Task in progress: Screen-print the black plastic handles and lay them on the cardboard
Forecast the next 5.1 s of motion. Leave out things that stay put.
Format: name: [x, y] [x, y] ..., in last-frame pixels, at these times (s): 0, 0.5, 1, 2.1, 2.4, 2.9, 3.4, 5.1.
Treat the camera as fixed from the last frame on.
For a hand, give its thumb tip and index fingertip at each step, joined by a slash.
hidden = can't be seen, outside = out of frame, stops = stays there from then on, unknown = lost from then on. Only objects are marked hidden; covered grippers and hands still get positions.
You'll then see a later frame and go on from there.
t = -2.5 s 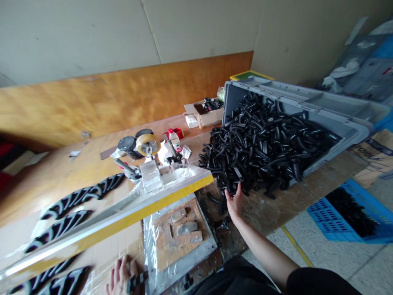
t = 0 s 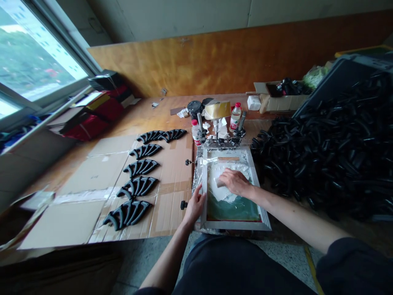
screen-printing frame with yellow edge: [232, 188] [232, 189] [238, 181] [245, 149] [245, 149] [245, 149] [236, 186] [244, 146]
small ink-stained squeegee: [221, 179] [222, 193] [219, 136] stops
black plastic handle: hidden hidden hidden hidden [259, 173] [219, 186] hidden [224, 185]
left hand: [205, 194]/[201, 186] [205, 193]/[201, 186] [193, 174]/[200, 174] [184, 189]/[185, 195] [187, 189]/[187, 189] [189, 175]/[190, 172] [198, 176]/[202, 175] [191, 149]/[196, 146]
right hand: [223, 182]/[223, 185] [230, 191]/[224, 194] [249, 142]/[246, 139] [261, 176]/[262, 175] [259, 173]/[259, 168] [222, 190]/[216, 184] [256, 165]/[252, 164] [237, 176]/[241, 176]

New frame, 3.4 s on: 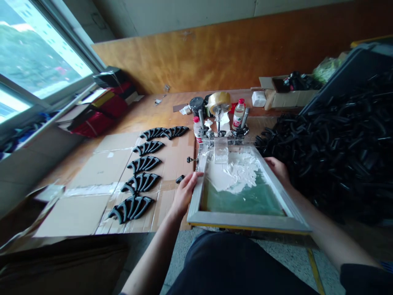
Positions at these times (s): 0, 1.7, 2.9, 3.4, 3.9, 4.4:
screen-printing frame with yellow edge: [237, 185] [246, 144] [243, 148] [242, 154] [233, 187] [232, 186]
small ink-stained squeegee: [221, 151] [221, 151] [221, 151] [221, 151] [221, 151] [228, 192]
black plastic handle: hidden [225, 184] [176, 186] stops
left hand: [197, 174]/[202, 173] [191, 147]/[196, 144] [183, 185]/[179, 191] [190, 147]/[202, 151] [207, 186]/[203, 178] [206, 186]/[204, 181]
right hand: [259, 163]/[254, 163] [238, 174]/[243, 174] [231, 183]/[224, 181] [220, 198]/[215, 190] [235, 160]/[235, 148] [232, 190]/[231, 195]

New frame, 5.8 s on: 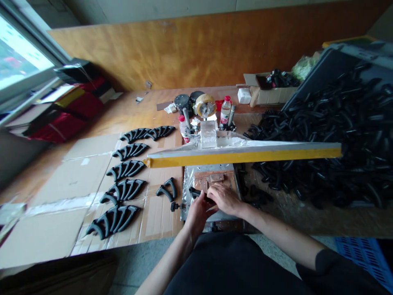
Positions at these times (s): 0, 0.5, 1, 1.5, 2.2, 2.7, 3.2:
screen-printing frame with yellow edge: [228, 151] [228, 151] [228, 151] [225, 188] [221, 187] [222, 188] [230, 144]
small ink-stained squeegee: [208, 134] [208, 134] [208, 134] [208, 134] [215, 197] [210, 178] [205, 131]
black plastic handle: [198, 193] [157, 198] [156, 200] [153, 203] stops
left hand: [203, 190]/[209, 196] [167, 195]/[169, 206] [176, 162]/[179, 169] [183, 182]/[190, 179] [196, 194]/[193, 185] [195, 193]/[192, 184] [169, 153]/[182, 149]
right hand: [212, 191]/[211, 193] [248, 176]/[244, 171] [210, 188]/[213, 186] unknown

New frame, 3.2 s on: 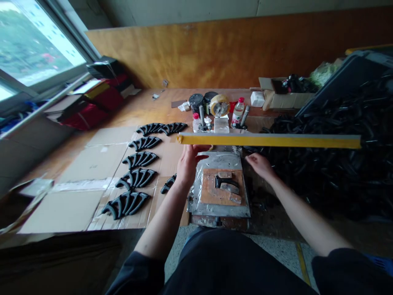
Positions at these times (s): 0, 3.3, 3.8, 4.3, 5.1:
clear plastic bottle with red cap: [197, 124] [197, 126] [191, 124] [173, 168] [219, 187]
left hand: [188, 143]/[198, 142] [202, 132]/[195, 126] [197, 124]/[191, 123] [182, 171]/[171, 167] [219, 194]/[217, 184]

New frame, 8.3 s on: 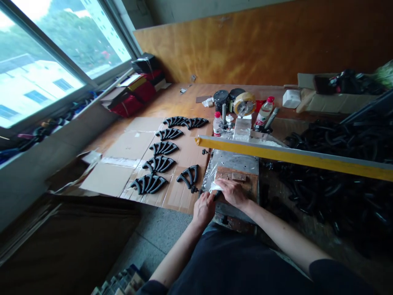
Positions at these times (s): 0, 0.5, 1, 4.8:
screen-printing frame with yellow edge: [273, 152] [273, 152] [273, 152] [265, 177]
left hand: [213, 202]/[214, 200] [214, 201]/[214, 203] [213, 202]/[214, 202] [203, 183]/[221, 181]
right hand: [222, 187]/[213, 183] [220, 193]/[211, 187] [222, 195]/[212, 189] [283, 162]/[280, 163]

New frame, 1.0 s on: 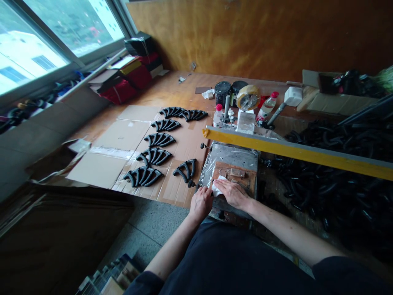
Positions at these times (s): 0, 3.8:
screen-printing frame with yellow edge: [279, 145] [272, 176]
left hand: [211, 197]/[211, 197] [208, 180]/[227, 178]
right hand: [220, 190]/[211, 184] [285, 160]/[281, 160]

